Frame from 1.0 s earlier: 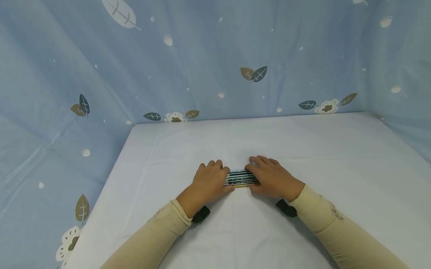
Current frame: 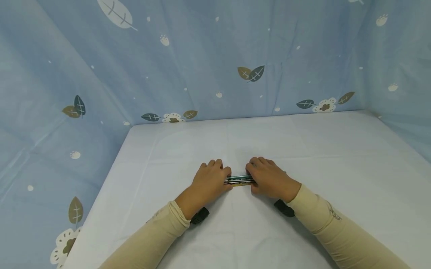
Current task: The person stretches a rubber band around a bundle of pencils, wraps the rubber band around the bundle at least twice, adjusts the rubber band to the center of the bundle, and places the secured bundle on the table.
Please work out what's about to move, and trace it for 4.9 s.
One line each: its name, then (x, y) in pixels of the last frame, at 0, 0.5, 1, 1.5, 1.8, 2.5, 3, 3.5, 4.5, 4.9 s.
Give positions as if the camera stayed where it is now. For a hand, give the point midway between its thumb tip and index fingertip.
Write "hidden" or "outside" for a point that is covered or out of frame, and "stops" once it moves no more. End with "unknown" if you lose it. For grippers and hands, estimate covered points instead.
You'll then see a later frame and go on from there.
bundle of pencils: (248, 180) (249, 181) (249, 180) (250, 181) (250, 181) (253, 178) (253, 174) (254, 170) (256, 168) (258, 166)
left hand: (229, 185) (229, 184) (228, 185) (228, 186) (228, 186) (228, 184) (230, 180) (229, 177) (235, 174) (236, 169)
right hand: (251, 181) (252, 182) (254, 183) (254, 185) (254, 185) (252, 180) (253, 172) (253, 167) (256, 168) (257, 166)

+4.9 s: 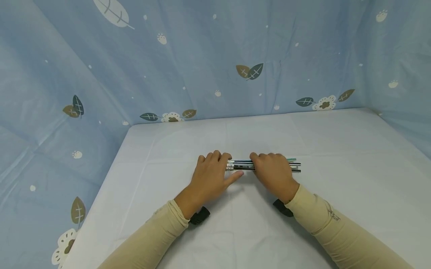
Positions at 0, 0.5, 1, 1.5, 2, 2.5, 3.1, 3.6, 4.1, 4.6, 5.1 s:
left hand: (235, 168) (226, 159) (213, 164) (217, 177) (215, 177) (221, 150) (219, 140) (225, 142) (226, 142) (218, 142) (218, 154)

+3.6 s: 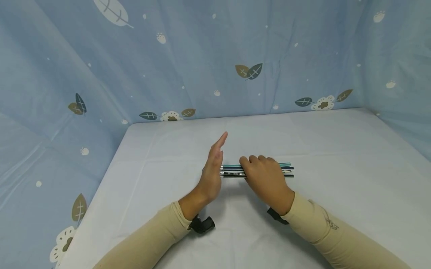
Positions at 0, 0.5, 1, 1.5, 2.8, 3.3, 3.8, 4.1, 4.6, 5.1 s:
bundle of pencils: (252, 170) (252, 170) (256, 164) stops
blue rubber band: (216, 171) (216, 171) (216, 171) (216, 171) hidden (218, 169) (219, 167) (220, 165) (220, 157) (226, 159)
left hand: (223, 141) (224, 141) (216, 140) (216, 153) (216, 175) (214, 173) (215, 170) (219, 168) (221, 156) (222, 156)
right hand: (247, 168) (248, 167) (253, 164) (257, 160) (254, 161) (256, 163) stops

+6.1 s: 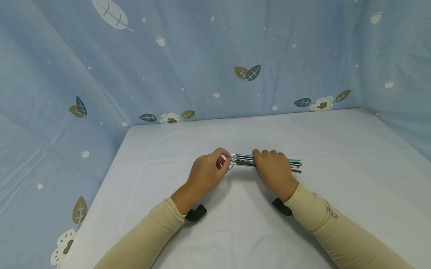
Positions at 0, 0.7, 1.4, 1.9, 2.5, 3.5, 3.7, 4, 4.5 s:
blue rubber band: (232, 162) (236, 158) (237, 155) stops
left hand: (229, 161) (233, 164) (234, 166) (233, 164) (232, 165) (233, 166) (234, 168) (237, 171) (238, 170)

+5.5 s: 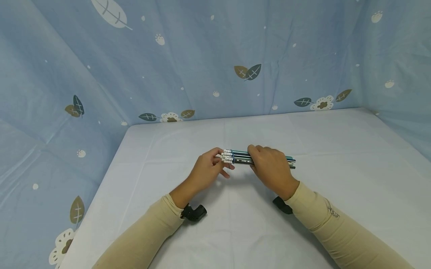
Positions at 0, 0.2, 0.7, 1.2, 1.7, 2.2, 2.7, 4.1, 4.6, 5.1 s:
bundle of pencils: (255, 159) (254, 159) (251, 164) (253, 165) (254, 165) (256, 166) (258, 161) (255, 161) (261, 173) (261, 176)
blue rubber band: (232, 157) (231, 158) (227, 162) (227, 164) (228, 163) (230, 160) (233, 156) (232, 158) (236, 171) (238, 177)
left hand: (228, 159) (225, 158) (224, 156) (223, 158) (223, 157) (228, 160) (231, 158) (235, 159) (243, 174) (242, 178)
right hand: (252, 160) (251, 160) (247, 166) (249, 166) (252, 165) (253, 166) (255, 162) (251, 163) (257, 174) (256, 177)

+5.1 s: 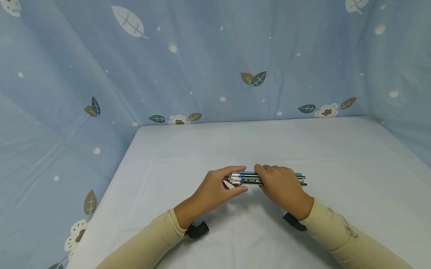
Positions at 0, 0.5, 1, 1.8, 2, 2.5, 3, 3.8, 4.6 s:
blue rubber band: (242, 178) (244, 173) (243, 176) (239, 185) (238, 187) (239, 188) (244, 178) (244, 180) (243, 185)
left hand: (246, 180) (240, 174) (238, 173) (238, 185) (239, 187) (241, 187) (236, 171) (246, 183) (249, 188)

